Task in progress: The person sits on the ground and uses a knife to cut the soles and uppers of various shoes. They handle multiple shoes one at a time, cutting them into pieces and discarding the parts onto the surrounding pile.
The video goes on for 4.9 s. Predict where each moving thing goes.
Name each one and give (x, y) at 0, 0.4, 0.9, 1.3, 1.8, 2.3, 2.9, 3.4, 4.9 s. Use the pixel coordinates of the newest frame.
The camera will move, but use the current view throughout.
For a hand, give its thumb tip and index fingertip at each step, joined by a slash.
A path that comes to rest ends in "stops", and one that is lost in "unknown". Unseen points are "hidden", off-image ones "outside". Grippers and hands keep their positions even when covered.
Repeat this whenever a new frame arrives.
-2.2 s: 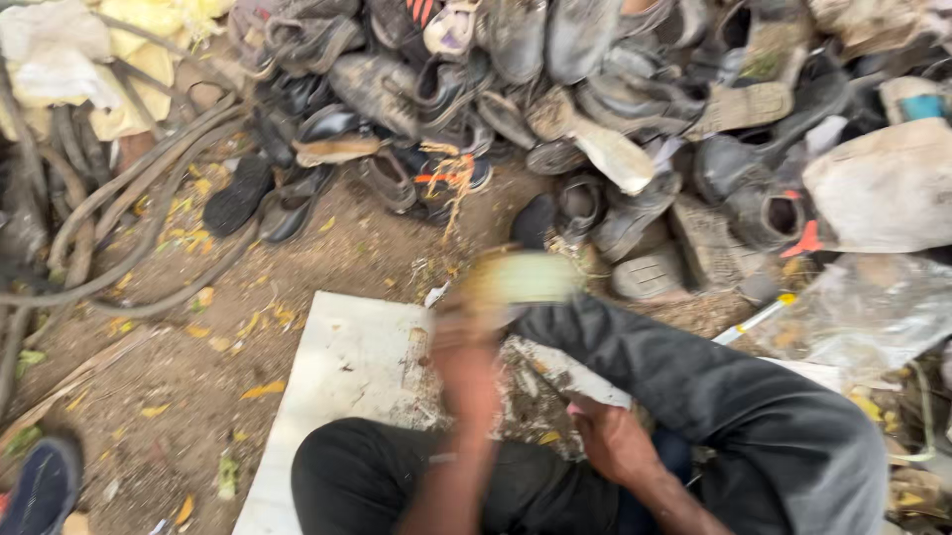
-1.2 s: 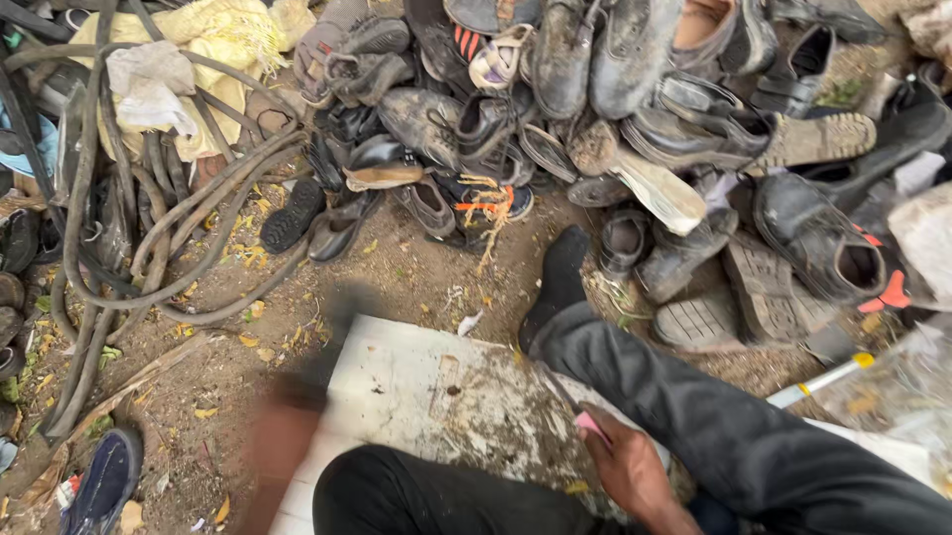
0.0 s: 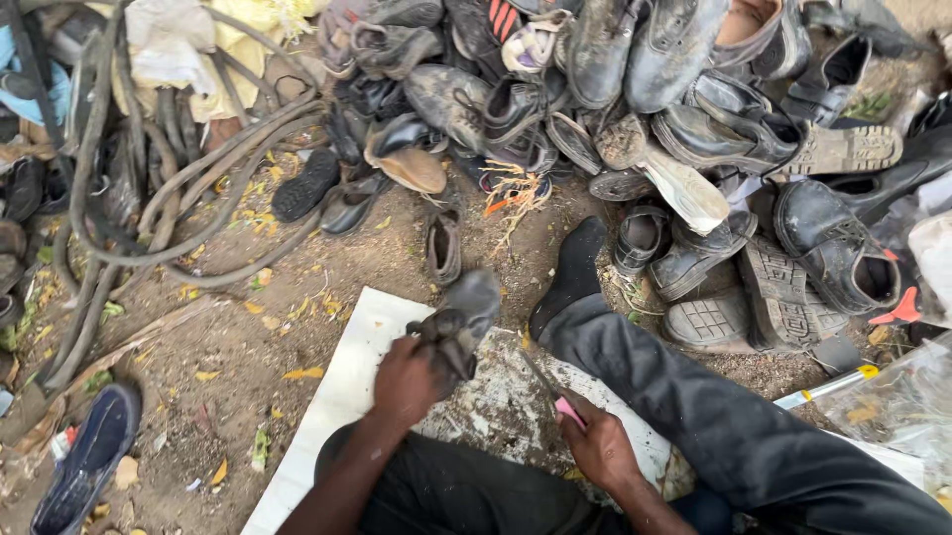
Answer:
knife with pink handle: (553, 394) (574, 409) (533, 379) (532, 388) (520, 389) (514, 394) (527, 415) (544, 395) (584, 440)
black strapped shoe with dark sole: (458, 324) (485, 354) (474, 340) (474, 337) (477, 336) (480, 335) (495, 344) (512, 338) (556, 345)
left hand: (434, 373)/(430, 347) (491, 372)/(483, 340) (499, 378)/(493, 355) (501, 363)/(495, 355) (501, 356)/(497, 351) (506, 357)/(503, 352) (505, 371)/(508, 357) (528, 377)/(532, 370) (565, 344)/(565, 330)
right hand: (564, 416)/(564, 388) (579, 429)/(583, 401) (542, 393)/(542, 378) (542, 407)/(539, 379) (532, 387)/(530, 400) (519, 402)/(519, 411) (534, 421)/(537, 420) (542, 393)/(542, 403) (589, 437)/(584, 450)

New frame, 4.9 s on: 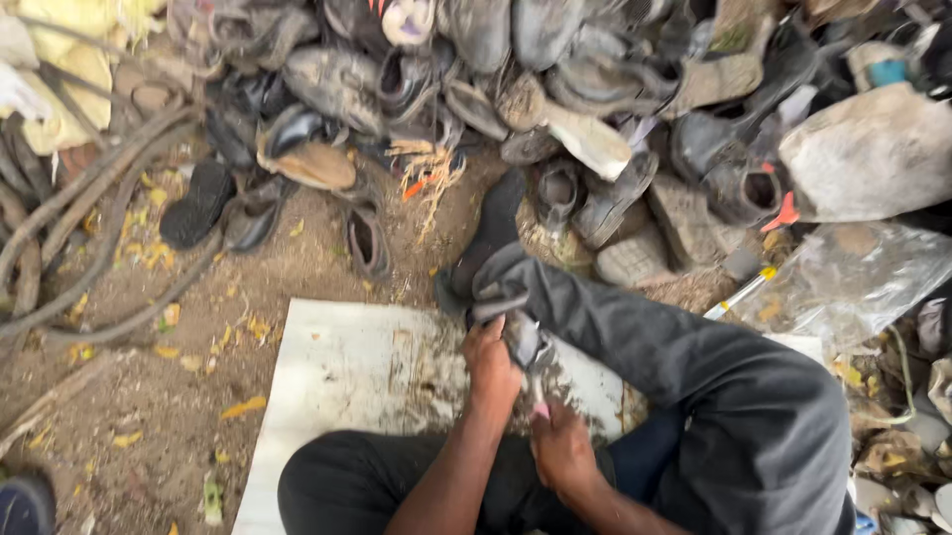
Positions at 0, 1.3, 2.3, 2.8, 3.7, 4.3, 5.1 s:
knife with pink handle: (537, 397) (531, 353) (498, 371) (514, 380) (504, 345) (514, 346) (528, 347)
black strapped shoe with dark sole: (488, 315) (460, 347) (451, 341) (461, 351) (465, 339) (458, 336) (465, 325)
left hand: (499, 311)/(496, 298) (511, 347)/(501, 343) (477, 322)/(472, 342) (472, 318)/(474, 331) (436, 360)/(436, 359) (504, 385)/(481, 358) (491, 334)/(489, 334)
right hand: (541, 392)/(539, 405) (531, 359)/(526, 358) (506, 389)/(508, 393) (516, 373)/(514, 378) (507, 367)/(513, 348) (810, 197)/(792, 196) (544, 363)/(547, 365)

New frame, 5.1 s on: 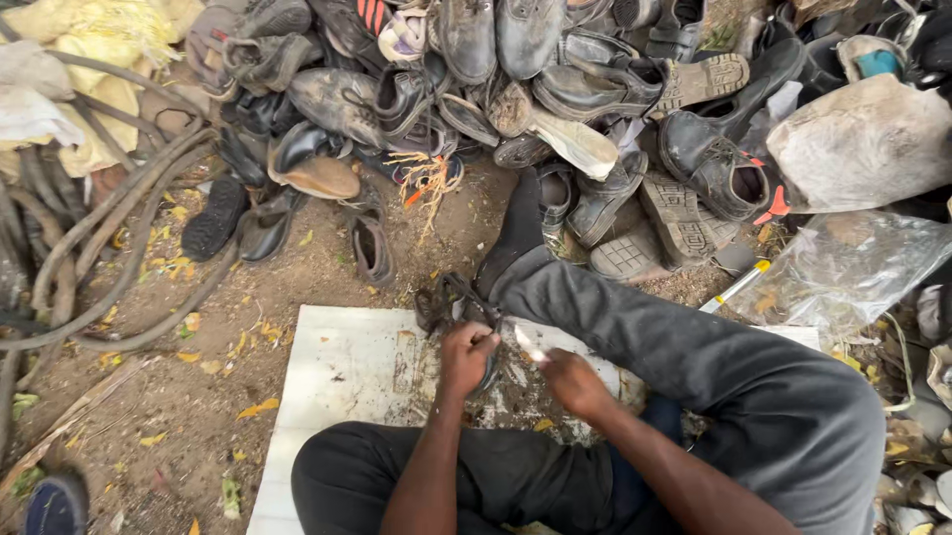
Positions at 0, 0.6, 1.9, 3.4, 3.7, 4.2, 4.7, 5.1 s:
knife with pink handle: (531, 349) (506, 341) (486, 453) (491, 393) (510, 384) (537, 372) (542, 371) (541, 364)
black strapped shoe with dark sole: (470, 327) (470, 331) (483, 348) (499, 341) stops
black strapped shoe upper: hidden hidden (434, 318) (455, 372) (363, 414) (445, 317) (444, 322) (451, 326)
left hand: (495, 336)/(493, 337) (489, 338)/(487, 336) (467, 327)/(455, 321) (469, 397)/(448, 401) (392, 418)/(365, 427) (492, 362)/(475, 333) (518, 384)/(473, 330) (521, 381)/(471, 332)
right hand: (547, 365)/(550, 367) (506, 350)/(510, 353) (485, 460)/(484, 469) (510, 413)/(506, 398) (568, 447)/(572, 453) (564, 410)/(569, 414) (557, 379)/(542, 374) (550, 378)/(544, 353)

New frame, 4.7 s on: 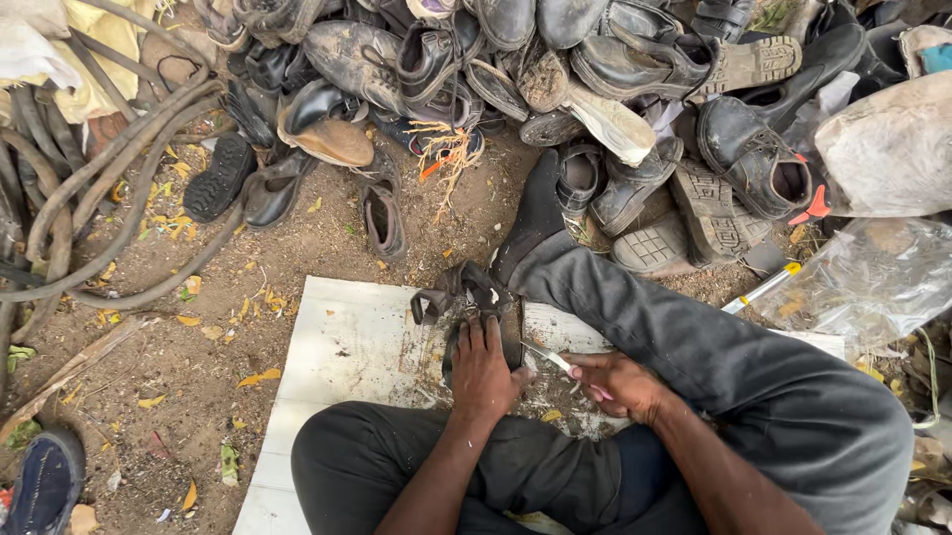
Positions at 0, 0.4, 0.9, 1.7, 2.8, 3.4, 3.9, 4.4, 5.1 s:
knife with pink handle: (556, 361) (556, 354) (551, 361) (539, 358) (547, 361) (550, 370) (537, 356) (565, 344) (538, 360)
black strapped shoe with dark sole: (504, 330) (511, 332) (511, 330) (522, 333) (520, 337) (513, 325) (496, 335) (347, 364) hidden
black strapped shoe upper: (458, 305) (465, 308) (463, 306) (474, 308) (474, 311) (418, 265) hidden hidden hidden
left hand: (531, 373)/(488, 315) (534, 370)/(485, 316) (536, 369)/(489, 314) (542, 379)/(490, 319) (544, 376)/(493, 329) (499, 360)/(480, 339) (488, 327)/(469, 335) (298, 412)/(304, 394) (405, 241)/(400, 244)
right hand: (572, 371)/(556, 364) (565, 370)/(560, 343) (576, 392)/(582, 392) (552, 375)/(542, 350) (555, 371)/(547, 355) (557, 389)/(561, 392) (552, 376)/(553, 368) (577, 361)/(576, 343) (559, 382)/(548, 356)

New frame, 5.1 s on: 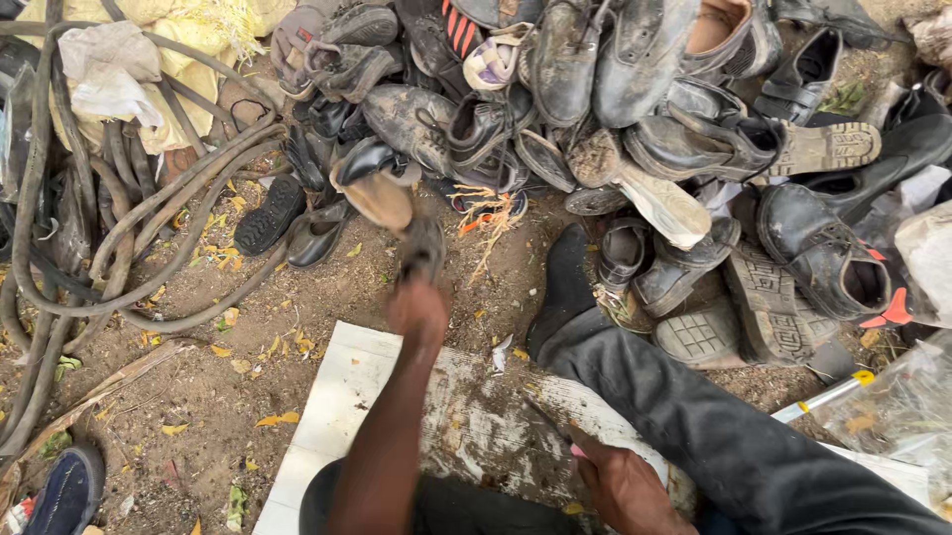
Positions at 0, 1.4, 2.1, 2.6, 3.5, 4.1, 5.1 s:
knife with pink handle: (562, 435) (513, 394) (496, 415) (493, 437) (530, 478) (535, 510) (552, 494)
small dusty brown shoe: (421, 256) (467, 362) (468, 363) (467, 369) (505, 425) (515, 432) (543, 414)
left hand: (431, 288)/(425, 290) (485, 376)/(474, 379) (477, 370)/(476, 371) (484, 377)/(469, 386) (515, 407)/(519, 407) (508, 406)/(516, 401) (564, 443)/(564, 437)
right hand: (584, 465)/(573, 432) (523, 435)/(519, 385) (501, 414)/(504, 399) (495, 441)/(493, 422) (535, 494)/(533, 480) (531, 523)/(541, 488) (550, 498)/(550, 504)

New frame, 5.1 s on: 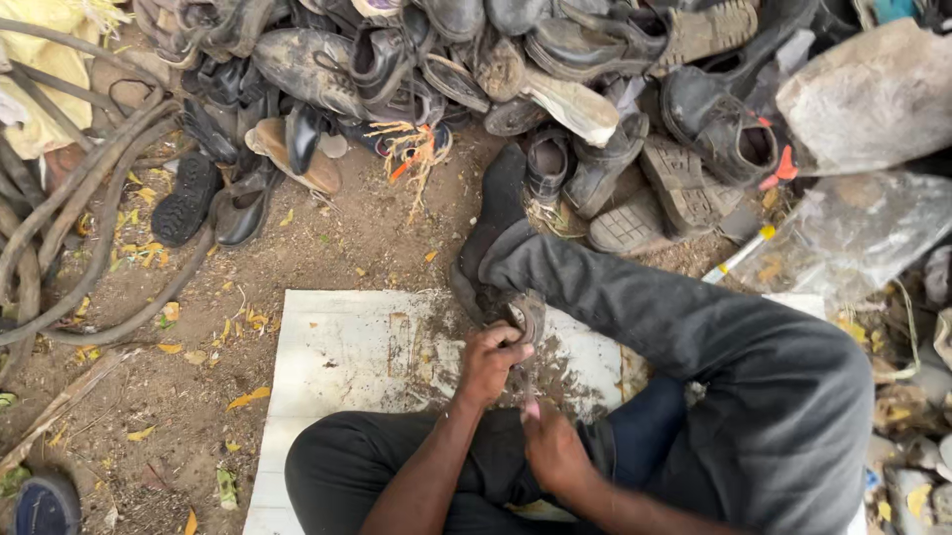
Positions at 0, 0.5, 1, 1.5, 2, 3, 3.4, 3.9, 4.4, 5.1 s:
knife with pink handle: (528, 397) (524, 390) (532, 384) (510, 384) (509, 390) (515, 327) (514, 348) (496, 346) (504, 349) (487, 330)
small dusty brown shoe: (501, 312) (504, 308) (501, 313) (497, 309) (496, 311) (455, 326) (456, 331) (459, 322) (453, 346) (449, 322)
left hand: (530, 348)/(530, 344) (524, 328)/(526, 322) (519, 358)/(519, 356) (527, 340)/(513, 342) (522, 325)/(503, 329) (496, 319)/(491, 313) (490, 317)/(485, 310) (476, 313)/(474, 310) (481, 305)/(470, 306) (481, 330)/(468, 326)
right hand: (527, 399)/(528, 406) (517, 411)/(517, 424) (526, 395)/(520, 410) (503, 396)/(496, 406) (500, 386)/(492, 400) (518, 330)/(528, 341) (509, 356)/(519, 365) (490, 362)/(501, 367) (511, 354)/(520, 350) (493, 343)/(503, 350)

